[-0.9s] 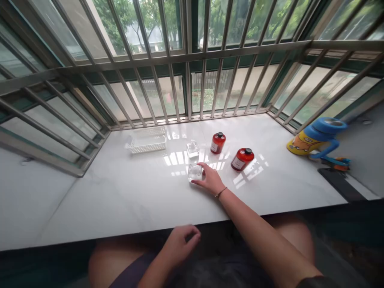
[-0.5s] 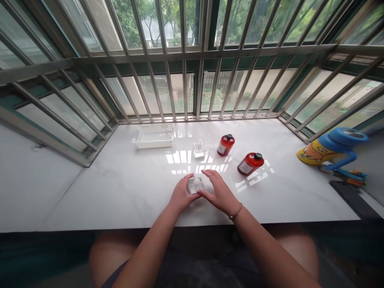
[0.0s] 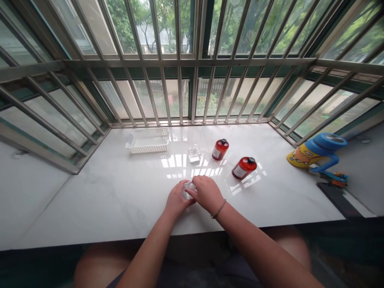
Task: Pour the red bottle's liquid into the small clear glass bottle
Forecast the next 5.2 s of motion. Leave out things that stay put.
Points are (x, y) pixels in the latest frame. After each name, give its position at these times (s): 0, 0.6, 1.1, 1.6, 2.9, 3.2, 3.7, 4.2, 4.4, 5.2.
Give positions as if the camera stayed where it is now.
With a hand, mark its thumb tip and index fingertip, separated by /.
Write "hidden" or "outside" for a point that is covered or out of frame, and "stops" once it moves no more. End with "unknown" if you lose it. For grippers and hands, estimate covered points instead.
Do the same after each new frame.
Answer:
red bottle with white label: (244, 168) (243, 166) (239, 168) hidden (225, 194) (223, 193) (224, 193) (222, 185) (221, 183) (222, 181)
small black bottle cap: (251, 160) (251, 158) (247, 160) hidden (229, 189) (230, 190) (230, 190) (243, 172) (247, 177) (245, 179)
left hand: (194, 198)/(190, 183) (197, 197)/(189, 182) (197, 197)/(189, 182) (197, 197)/(190, 181) (233, 202)/(221, 184) (231, 203)/(220, 185) (232, 203)/(220, 184) (229, 195)/(212, 175) (223, 196)/(210, 177) (193, 201)/(180, 181)
right hand: (187, 188)/(193, 188) (247, 159)/(251, 159) (243, 161)/(245, 157) (225, 161)/(227, 159) (226, 193)/(231, 188) (229, 194)/(230, 189) (225, 193)/(228, 186) (241, 176)/(240, 172) (246, 179)/(249, 180) (209, 193)/(207, 185)

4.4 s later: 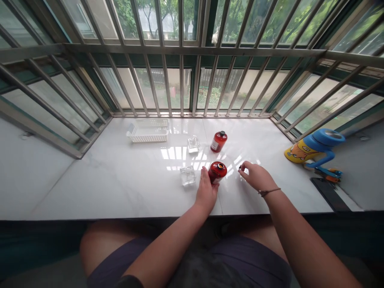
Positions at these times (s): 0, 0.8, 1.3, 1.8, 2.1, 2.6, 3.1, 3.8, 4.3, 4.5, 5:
clear square glass bottle: (188, 176) (188, 176) (180, 178) stops
left hand: (217, 185)/(206, 167) (189, 188)/(177, 170) (188, 184)/(184, 170) stops
right hand: (241, 170)/(244, 171) (203, 179)/(202, 173) (182, 175)/(186, 171) (182, 180)/(187, 167) (186, 178)/(183, 169) (183, 183)/(180, 164) (183, 179)/(183, 170) (183, 180)/(179, 166) (186, 177)/(187, 174) (190, 180)/(184, 175) (186, 180)/(181, 173)

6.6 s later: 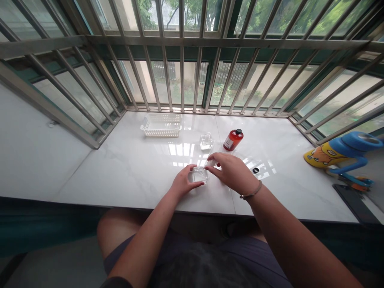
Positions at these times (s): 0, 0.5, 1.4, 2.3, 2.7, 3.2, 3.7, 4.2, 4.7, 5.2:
clear square glass bottle: (199, 175) (200, 175) (200, 175) (200, 175) (200, 175) (201, 175) (201, 175) (201, 176) (201, 182) (223, 193)
red bottle with white label: (235, 169) (235, 169) (235, 169) (235, 169) (235, 169) (235, 169) (235, 169) (232, 171) (228, 172) (228, 172)
white pump top with tube: (211, 163) (214, 166) (256, 157) (272, 175) (267, 177) stops
left hand: (203, 184)/(197, 167) (203, 184)/(197, 167) (203, 182)/(197, 167) (203, 182)/(197, 166) (203, 181)/(196, 166) (203, 181)/(196, 166) (203, 183)/(197, 166) (204, 183)/(199, 168) (204, 189)/(199, 171) (228, 211)/(220, 181)
right hand: (208, 168)/(209, 162) (211, 169)/(212, 164) (247, 160)/(249, 158) (267, 175)/(272, 173) (262, 177)/(268, 177) (260, 179)/(265, 176) (266, 178)/(271, 175) (225, 178)/(234, 165) (226, 195)/(237, 181) (221, 207)/(229, 181)

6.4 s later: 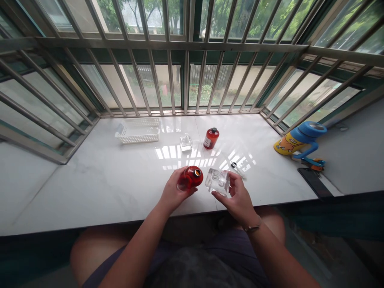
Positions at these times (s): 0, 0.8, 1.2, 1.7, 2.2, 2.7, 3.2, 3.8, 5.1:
clear square glass bottle: (218, 182) (212, 181) (211, 180) (212, 179) stops
red bottle with white label: (190, 178) (184, 182) (183, 182) (182, 180) (183, 180) (184, 181) (184, 183) stops
left hand: (195, 189)/(188, 168) (183, 193)/(183, 171) (182, 192)/(183, 169) (182, 192)/(183, 168) (184, 193)/(184, 169) (185, 193)/(185, 170) (185, 194)/(186, 171) stops
right hand: (214, 193)/(224, 174) (208, 191)/(215, 171) (208, 191)/(213, 170) (210, 190)/(212, 168) (211, 188)/(210, 166) stops

